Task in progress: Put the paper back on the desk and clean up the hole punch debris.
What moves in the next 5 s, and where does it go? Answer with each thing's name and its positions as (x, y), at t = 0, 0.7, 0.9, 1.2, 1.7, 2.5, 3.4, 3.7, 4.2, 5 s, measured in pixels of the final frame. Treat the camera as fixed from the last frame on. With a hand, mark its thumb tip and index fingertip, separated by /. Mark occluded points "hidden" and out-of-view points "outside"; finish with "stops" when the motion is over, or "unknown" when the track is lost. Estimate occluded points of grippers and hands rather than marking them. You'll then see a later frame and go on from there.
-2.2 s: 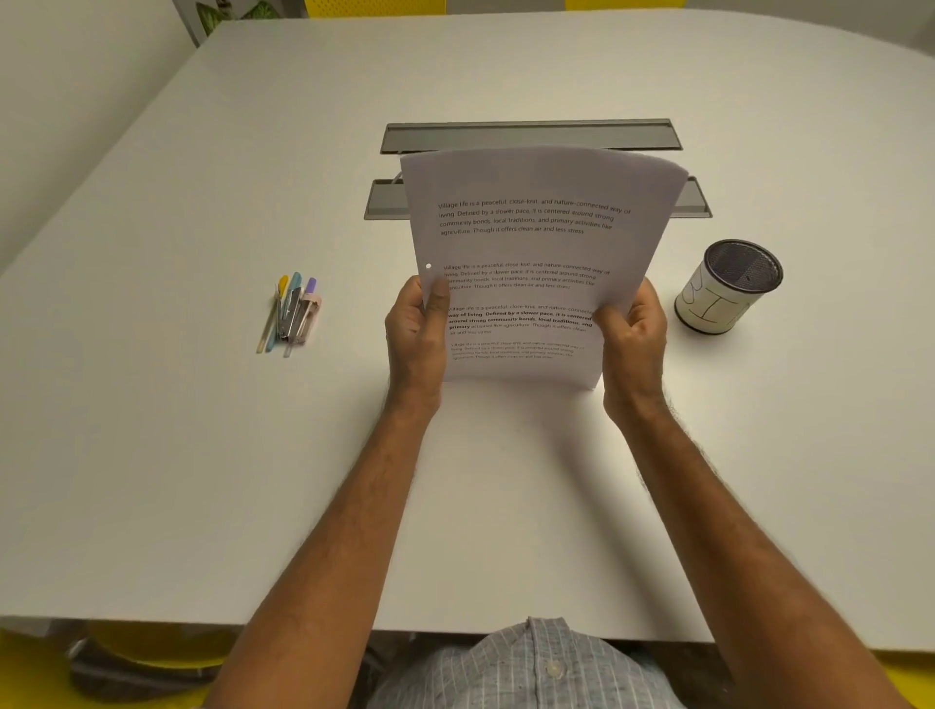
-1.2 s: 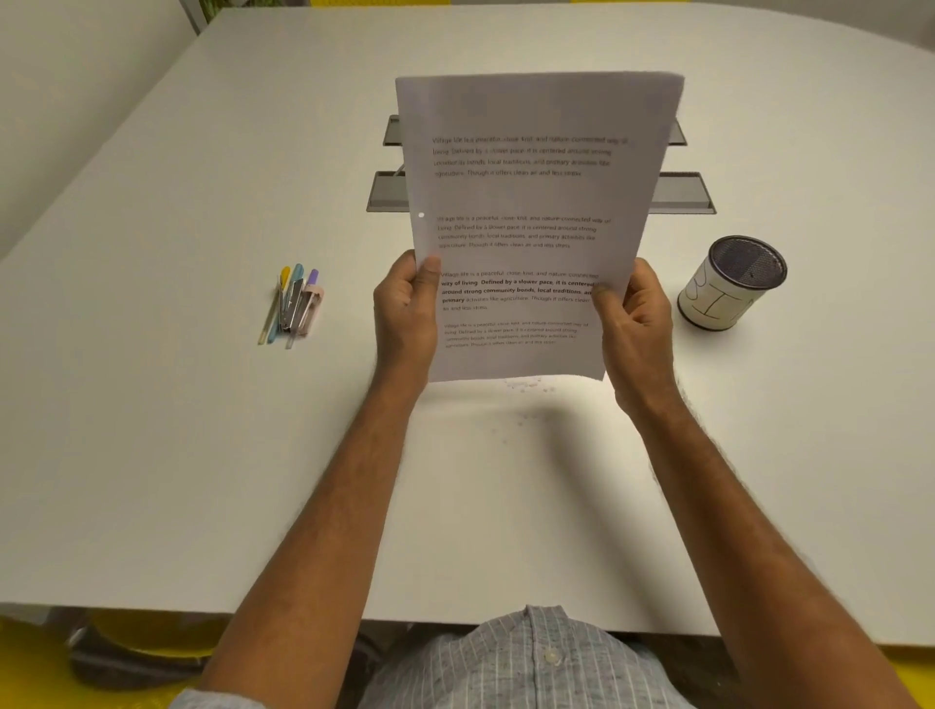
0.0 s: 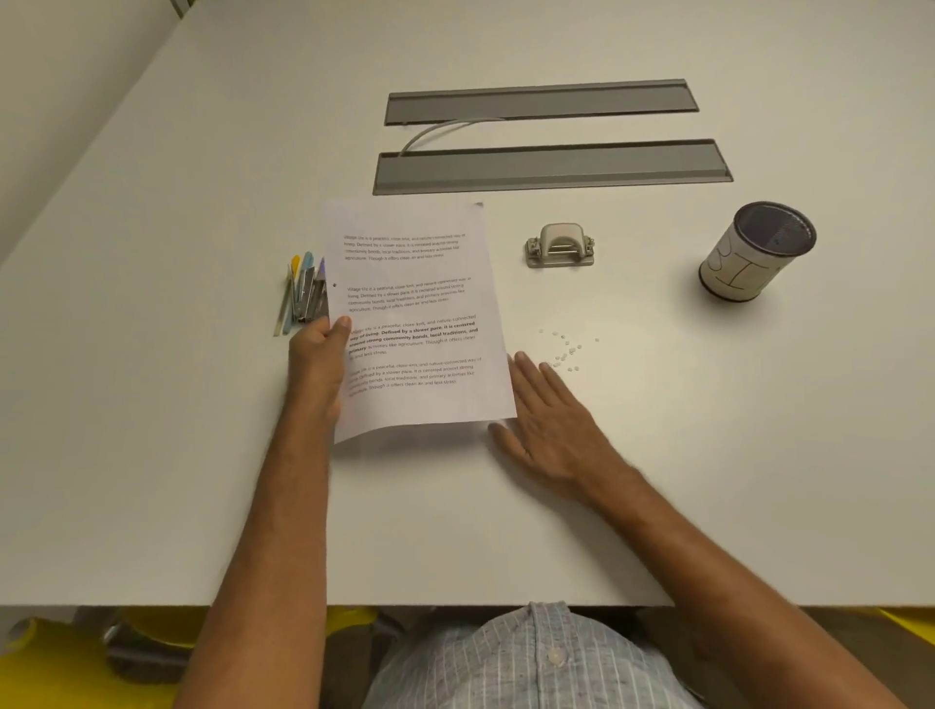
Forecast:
printed white paper sheets: (415, 316) (432, 336) (437, 344) (442, 358) (443, 372) stops
left hand: (346, 321)/(356, 312) (360, 334)/(375, 333) (366, 340)/(382, 341) (371, 351)/(385, 363) (371, 355)/(365, 375) (382, 365)/(359, 358) (466, 365)/(447, 341) (551, 393)/(541, 361) (546, 388)/(534, 358) (546, 386)/(534, 356)
right hand: (501, 417)/(506, 368) (527, 398)/(531, 354) (539, 381)/(546, 339) (545, 374)/(551, 333) (545, 374)/(549, 330) (545, 374)/(549, 330) (622, 366)/(634, 330) (568, 385)/(603, 336) (557, 360)/(546, 337) (596, 375)/(584, 335)

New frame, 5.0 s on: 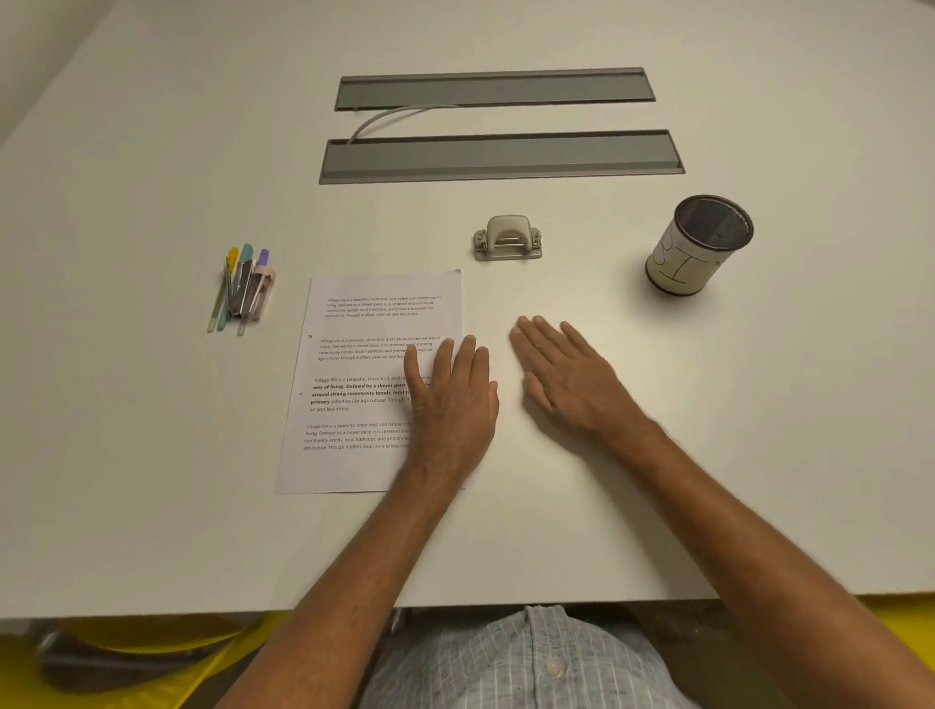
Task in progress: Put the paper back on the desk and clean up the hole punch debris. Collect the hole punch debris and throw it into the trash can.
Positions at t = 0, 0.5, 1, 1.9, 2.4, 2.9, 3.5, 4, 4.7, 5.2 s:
small paper punch scraps: (511, 343) (511, 343) (511, 343) (511, 343) hidden hidden (617, 324) (752, 211) hidden hidden
left hand: (486, 382)/(475, 352) (486, 382)/(475, 352) (494, 382)/(483, 345) (534, 363)/(522, 332) (533, 355)/(528, 323) (534, 354)/(528, 324) (552, 317)/(551, 288) (711, 283)/(655, 219) (723, 267)/(682, 215) (646, 270)/(616, 225)
right hand: (536, 370)/(527, 330) (560, 367)/(554, 324) (566, 366)/(563, 321) (599, 361)/(627, 322) (555, 350)/(556, 314) (597, 363)/(586, 371) (615, 330)/(607, 325) (748, 215)/(730, 207) (745, 206)/(717, 202) (757, 186)/(743, 174)

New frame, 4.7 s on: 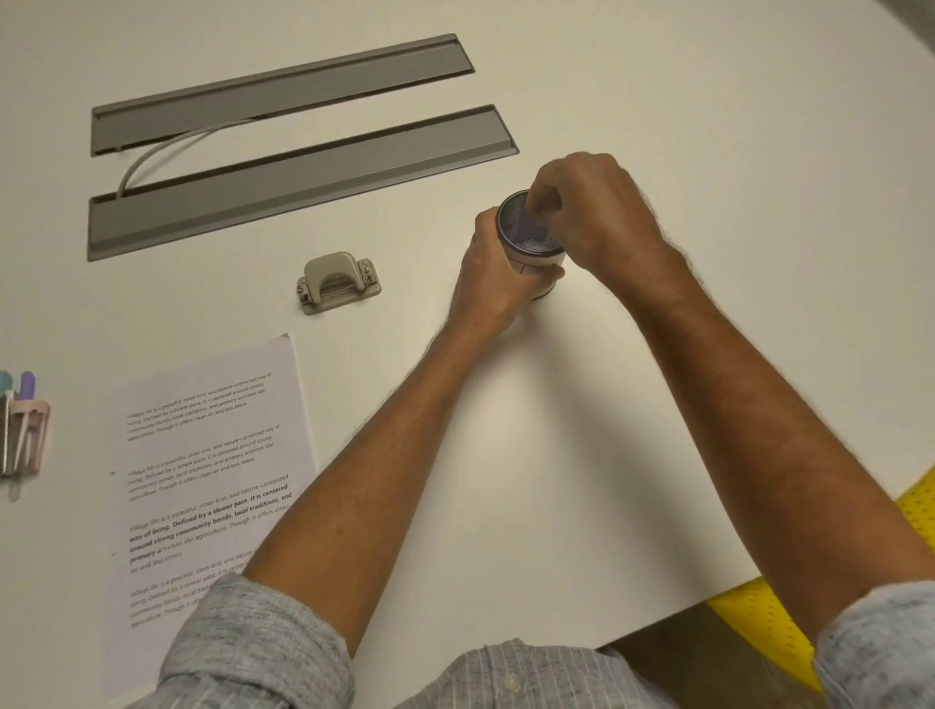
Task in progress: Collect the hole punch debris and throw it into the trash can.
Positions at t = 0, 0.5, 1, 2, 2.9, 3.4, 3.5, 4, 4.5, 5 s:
left hand: (563, 270)/(510, 217) (485, 293)/(442, 245) (398, 404)/(385, 367) (396, 407)/(386, 370) (537, 286)/(486, 229) (547, 275)/(504, 220) (546, 275)/(504, 221) (417, 329)/(410, 296) (393, 390)/(397, 360) (392, 391)/(397, 362)
right hand: (566, 201)/(538, 199) (560, 191)/(542, 178) (446, 421)/(457, 366) (468, 399)/(462, 401) (554, 214)/(529, 209) (552, 214)/(523, 205) (555, 210)/(523, 204) (529, 283)/(502, 267) (436, 435)/(453, 382) (456, 416)/(462, 395)

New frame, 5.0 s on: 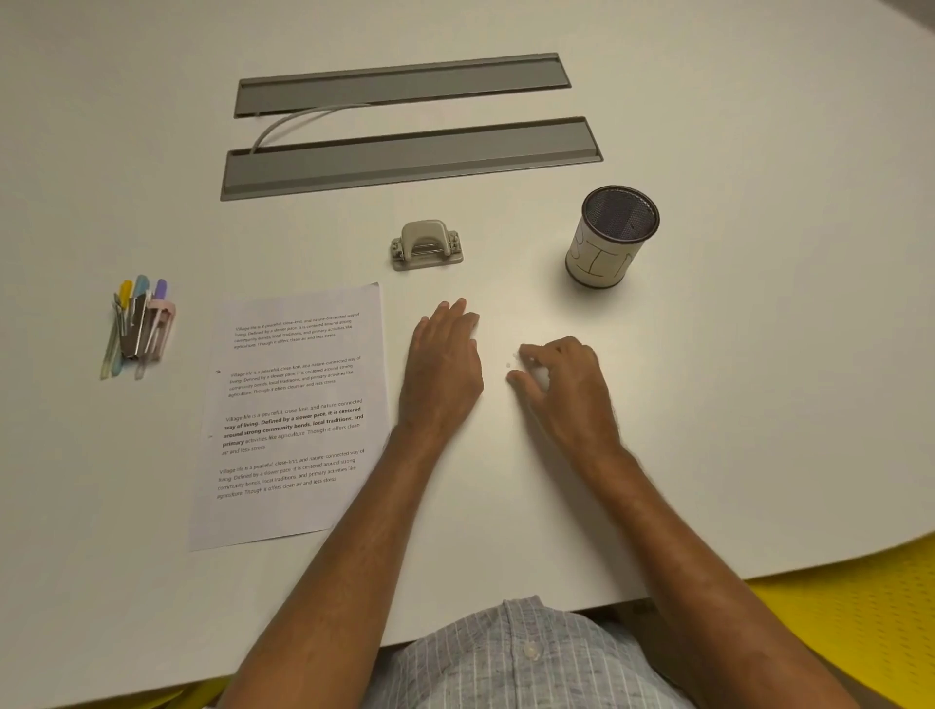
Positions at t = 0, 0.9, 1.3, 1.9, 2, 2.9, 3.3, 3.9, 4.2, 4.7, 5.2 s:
left hand: (462, 346)/(470, 322) (463, 345)/(470, 321) (513, 301)/(507, 271) (623, 269)/(579, 218) (629, 264)/(586, 216) (489, 336)/(485, 310) stops
right hand: (516, 377)/(524, 360) (538, 358)/(527, 356) (619, 252)/(609, 253) (636, 204)/(621, 195) (635, 207)/(619, 197) (540, 354)/(534, 350) (543, 350)/(542, 354) (604, 303)/(594, 313) (548, 340)/(540, 336) (552, 356)/(548, 358) (577, 348)/(563, 347)

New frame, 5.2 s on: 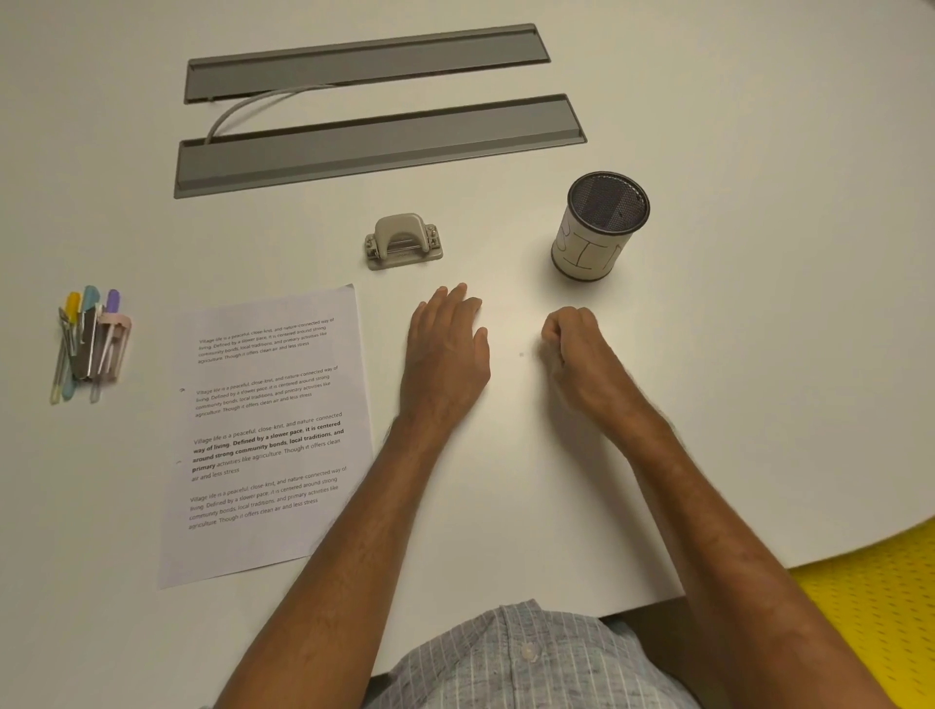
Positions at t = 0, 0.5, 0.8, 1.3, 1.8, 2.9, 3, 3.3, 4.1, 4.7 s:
left hand: (472, 335)/(470, 307) (474, 334)/(470, 308) (473, 335)/(470, 309) (472, 335)/(471, 307) (472, 334)/(471, 307) (492, 488)/(491, 455) (487, 520)/(505, 500) (528, 666)/(560, 683) unknown
right hand: (566, 347)/(552, 348) (536, 350)/(528, 352) (541, 360)/(535, 357) (588, 362)/(570, 349) (519, 398)/(533, 365) (539, 509)/(535, 449) (540, 518)/(535, 456) (542, 537)/(531, 476) (525, 692)/(493, 652) (520, 686)/(523, 674)

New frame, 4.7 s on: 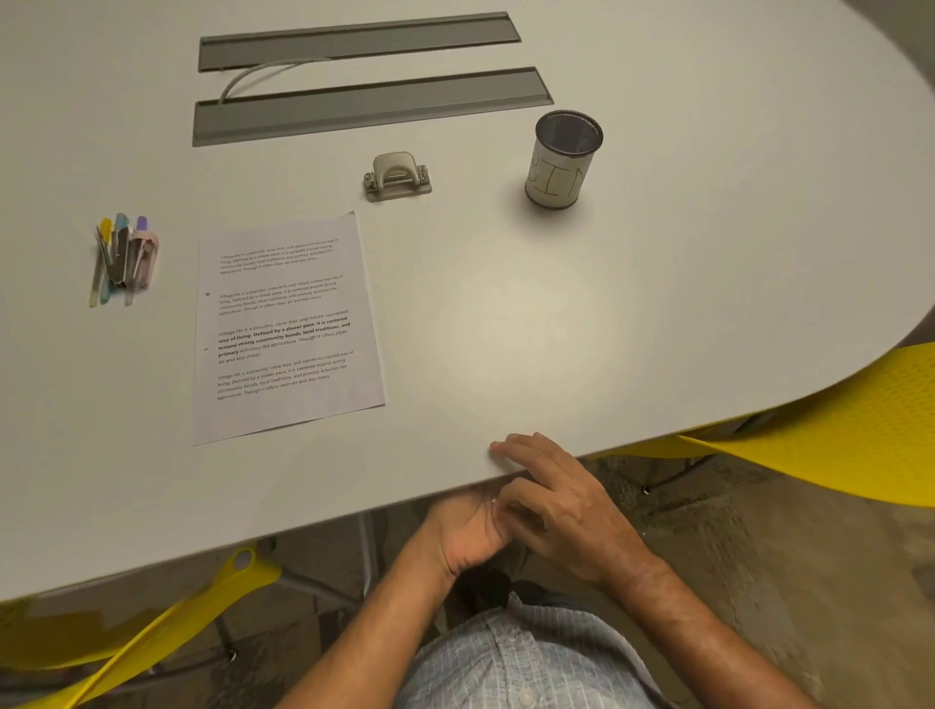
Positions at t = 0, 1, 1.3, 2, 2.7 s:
small paper punch scraps: hidden (509, 330) (506, 226) hidden hidden
right hand: (504, 509)/(507, 501) (606, 336)/(599, 308) (551, 346)/(548, 316) (520, 333)/(530, 299) (519, 333)/(530, 297)

